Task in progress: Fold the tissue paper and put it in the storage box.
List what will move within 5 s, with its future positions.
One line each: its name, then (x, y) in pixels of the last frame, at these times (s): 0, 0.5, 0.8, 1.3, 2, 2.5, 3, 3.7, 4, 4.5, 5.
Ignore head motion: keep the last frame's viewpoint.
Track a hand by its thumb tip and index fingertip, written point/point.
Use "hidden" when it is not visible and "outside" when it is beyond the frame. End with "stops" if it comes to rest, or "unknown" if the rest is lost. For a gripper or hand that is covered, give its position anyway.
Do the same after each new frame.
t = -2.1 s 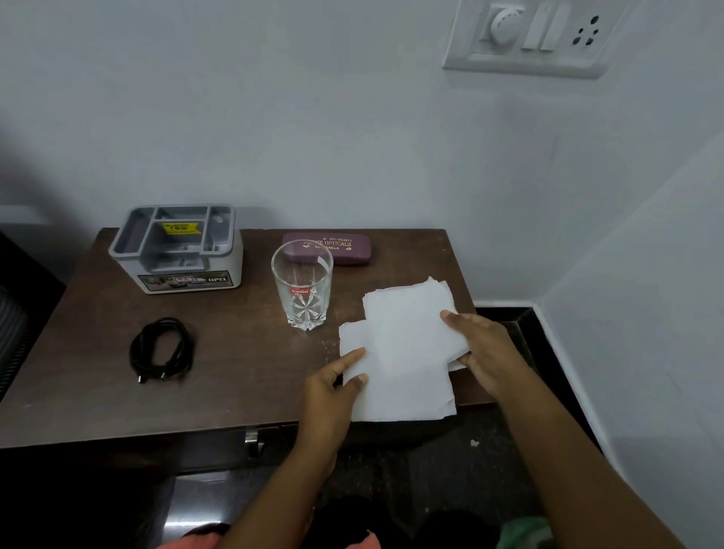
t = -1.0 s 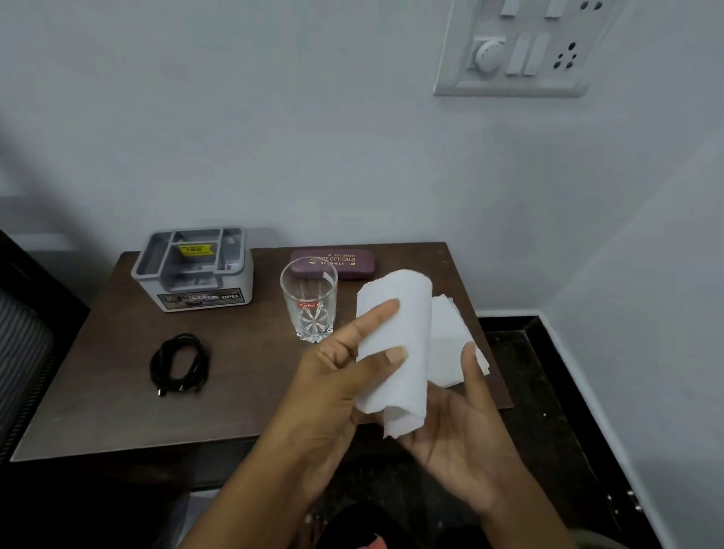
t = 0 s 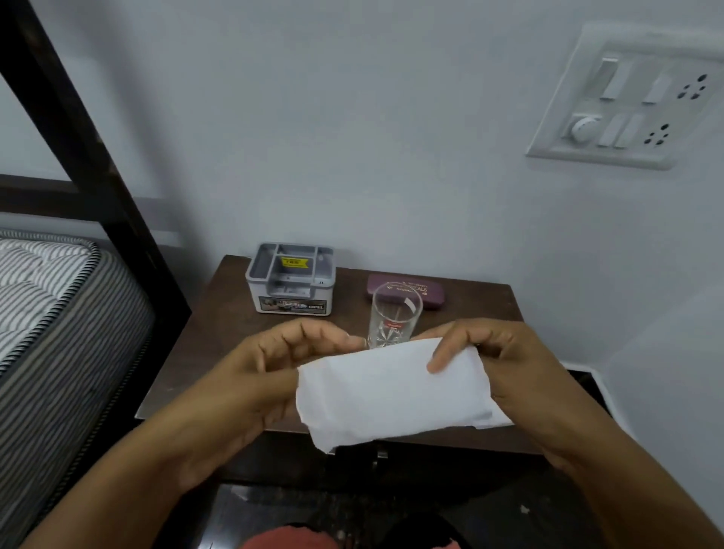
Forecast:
white tissue paper: (394, 392) (340, 362) (302, 234) (300, 212) (295, 227) (295, 238) stops
white tissue paper: (496, 420) (496, 420) (496, 420) (496, 420) (496, 420) (496, 420) (496, 420) (496, 420) (565, 356) (575, 360) (579, 366)
left hand: (336, 393)/(349, 358) (329, 344)/(341, 349) (281, 238)/(296, 240) (280, 204)/(281, 194) (278, 227)/(281, 225) (285, 238)/(277, 240) (263, 250)/(262, 244) (444, 409)/(452, 400) (445, 409)/(455, 402) (449, 393)/(460, 396) (478, 390)/(471, 388)
right hand: (441, 362)/(434, 382) (376, 285)/(352, 276) (286, 282)/(304, 250) (299, 240)/(309, 231) (296, 237)/(303, 231) (295, 245)/(302, 240) (342, 275)/(346, 266) (467, 417)/(471, 405) (483, 407)/(478, 400) (496, 393)/(493, 394) (505, 423)/(495, 415)

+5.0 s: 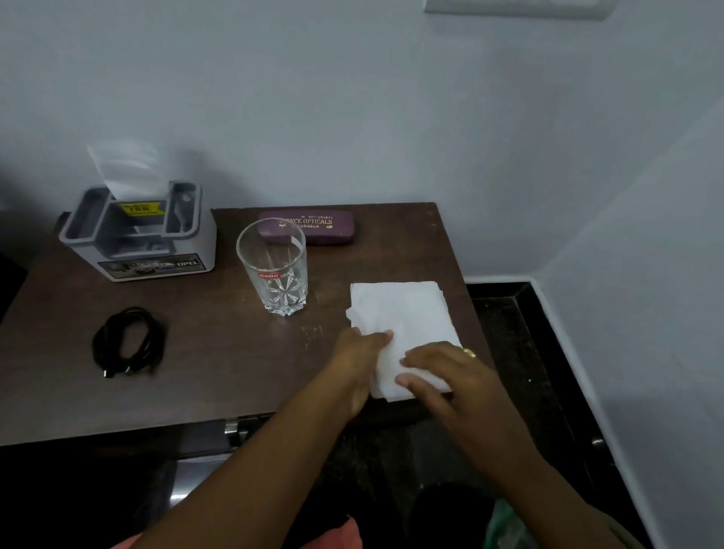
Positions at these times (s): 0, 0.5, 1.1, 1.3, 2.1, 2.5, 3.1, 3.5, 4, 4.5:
white tissue paper: (404, 334) (402, 331) (408, 324) (408, 327) (455, 331) (474, 336) (486, 339) (483, 332) (347, 378) (273, 435)
white tissue paper: hidden hidden hidden hidden (388, 323) (393, 324) (373, 317) (381, 314) (334, 300) (334, 300)
left hand: (393, 332)/(389, 329) (371, 313)/(387, 317) (373, 311)/(376, 324) (360, 315)/(370, 327) (352, 285)/(360, 297) (349, 282)/(354, 290) (375, 332)/(367, 291) (399, 327)/(375, 286) (251, 316)/(360, 311) (154, 341)/(278, 403)
right hand: (408, 372)/(401, 362) (398, 345)/(399, 327) (363, 328)/(374, 312) (363, 327)/(378, 312) (464, 311)/(459, 312) (487, 310)/(481, 313) (503, 311)/(498, 314) (499, 305)/(497, 309) (364, 328)/(354, 323) (321, 391)/(308, 372)

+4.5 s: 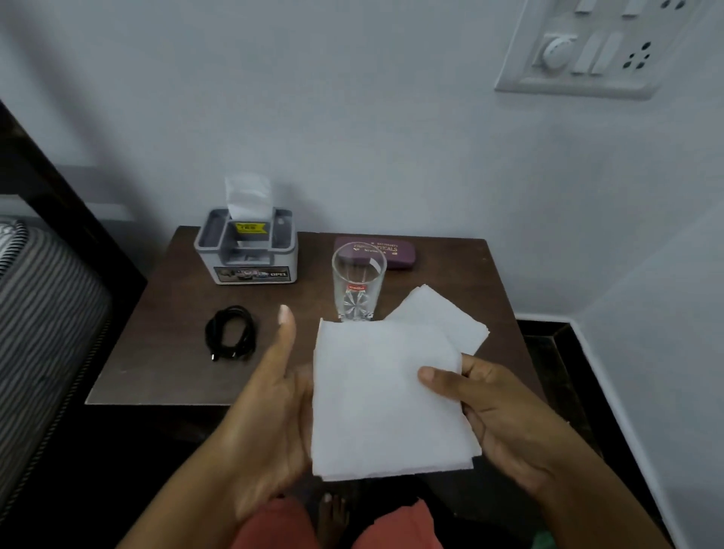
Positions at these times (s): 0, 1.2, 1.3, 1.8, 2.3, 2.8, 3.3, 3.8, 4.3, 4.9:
white tissue paper: (390, 398) (271, 396) (273, 357) (249, 285) (245, 197) (244, 205) (245, 212) (245, 217) stops
left hand: (313, 320)/(396, 375) (269, 360)/(274, 372) (255, 327)/(265, 341) (211, 288)/(238, 289) (228, 204)/(228, 203) (230, 209)/(229, 202) (234, 212)/(226, 206) stops
right hand: (421, 373)/(403, 362) (305, 338)/(278, 336) (309, 291)/(277, 264) (229, 320)/(226, 297) (250, 223)/(256, 210) (254, 226)/(261, 219) (261, 234)/(266, 225) (257, 228)/(266, 219) (254, 224)/(263, 213) (247, 208)/(260, 196)

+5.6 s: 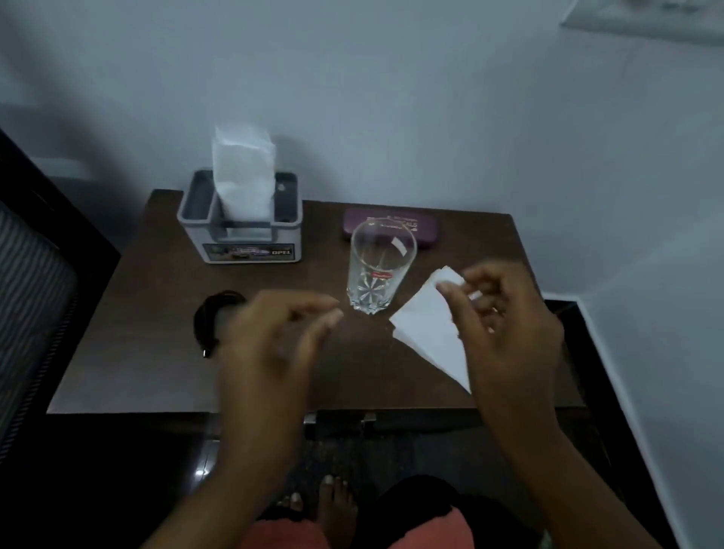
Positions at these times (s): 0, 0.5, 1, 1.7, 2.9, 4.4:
white tissue paper: (439, 328) (471, 324) (474, 330) (473, 326) (470, 329) (475, 343)
left hand: (348, 320)/(351, 310) (448, 364)/(443, 318) (425, 412)/(408, 373) (418, 408)/(412, 362) (403, 348)/(400, 332) (424, 359)/(432, 368)
right hand: (450, 288)/(463, 284) (485, 373)/(469, 336) (481, 362)/(474, 340) (439, 373)/(443, 364) (455, 355)/(458, 342) (436, 390)/(436, 367)

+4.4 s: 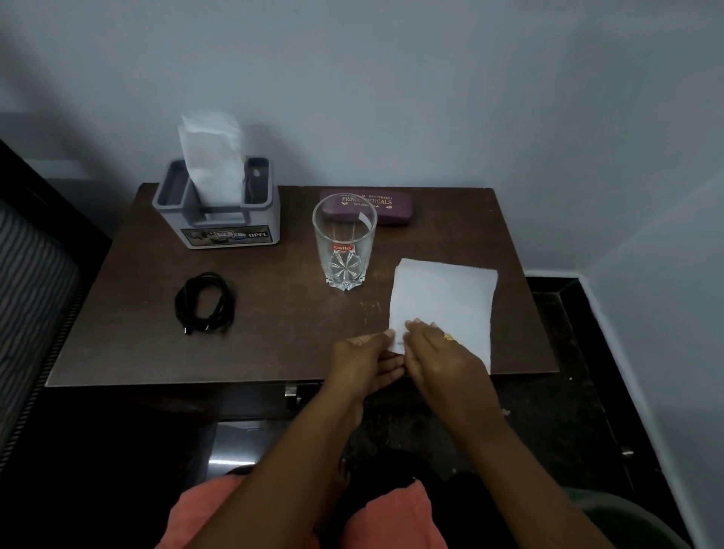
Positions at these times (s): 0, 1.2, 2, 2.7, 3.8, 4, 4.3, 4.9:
white tissue paper: (442, 311) (429, 317) (436, 307) (448, 337) (194, 171) (200, 158) (212, 152) (202, 165)
left hand: (395, 330)/(402, 338) (364, 334)/(369, 299) (395, 301)/(388, 305) (437, 384)/(438, 324) (164, 169)/(178, 166) (180, 145)/(185, 131) (192, 144)/(196, 145) (182, 151)/(187, 155)
right hand: (409, 360)/(408, 338) (469, 350)/(450, 331) (465, 307)/(478, 315) (488, 384)/(473, 364) (194, 214)/(202, 195) (198, 177)/(210, 165) (215, 179)/(229, 172) (213, 195)/(228, 184)

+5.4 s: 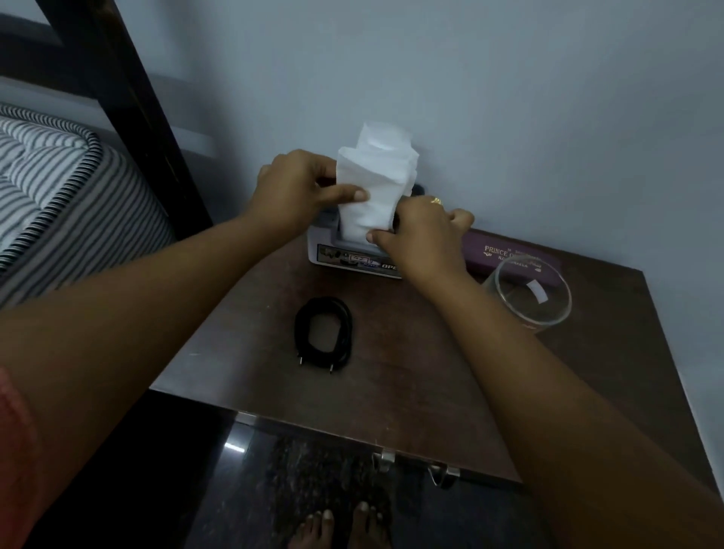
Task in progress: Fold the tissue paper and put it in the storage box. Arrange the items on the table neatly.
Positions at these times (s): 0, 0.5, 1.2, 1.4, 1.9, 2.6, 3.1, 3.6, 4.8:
white tissue paper: (385, 129) (385, 129) (385, 129) (385, 129) (385, 129) (387, 132) (370, 130) stops
white tissue paper: (387, 146) (387, 146) (387, 146) (387, 146) (387, 146) (385, 160) (366, 157) stops
white tissue paper: (369, 198) (374, 210) (370, 216) (369, 216) (372, 210) (374, 211) (356, 210) stops
grey plastic storage box: (355, 245) (355, 245) (355, 245) (355, 245) (355, 245) (366, 233) (348, 233) stops
coiled black cable: (324, 333) (324, 333) (324, 333) (324, 333) (324, 333) (324, 333) (324, 333) (317, 340) (569, 404)
left hand: (372, 190)/(358, 189) (371, 198)/(357, 181) (364, 206)/(347, 190) (357, 193)/(343, 184) (358, 163)/(359, 158) (316, 203)/(329, 205) (289, 212)/(308, 219) (307, 347)/(317, 302) (561, 433)/(564, 382)
right hand: (365, 224)/(379, 210) (377, 207)/(386, 194) (378, 205)/(384, 202) (381, 198)/(385, 199) (393, 191)/(399, 194) (427, 230)/(434, 218) (407, 246)/(417, 239) (316, 374)/(344, 314) (605, 437)/(602, 390)

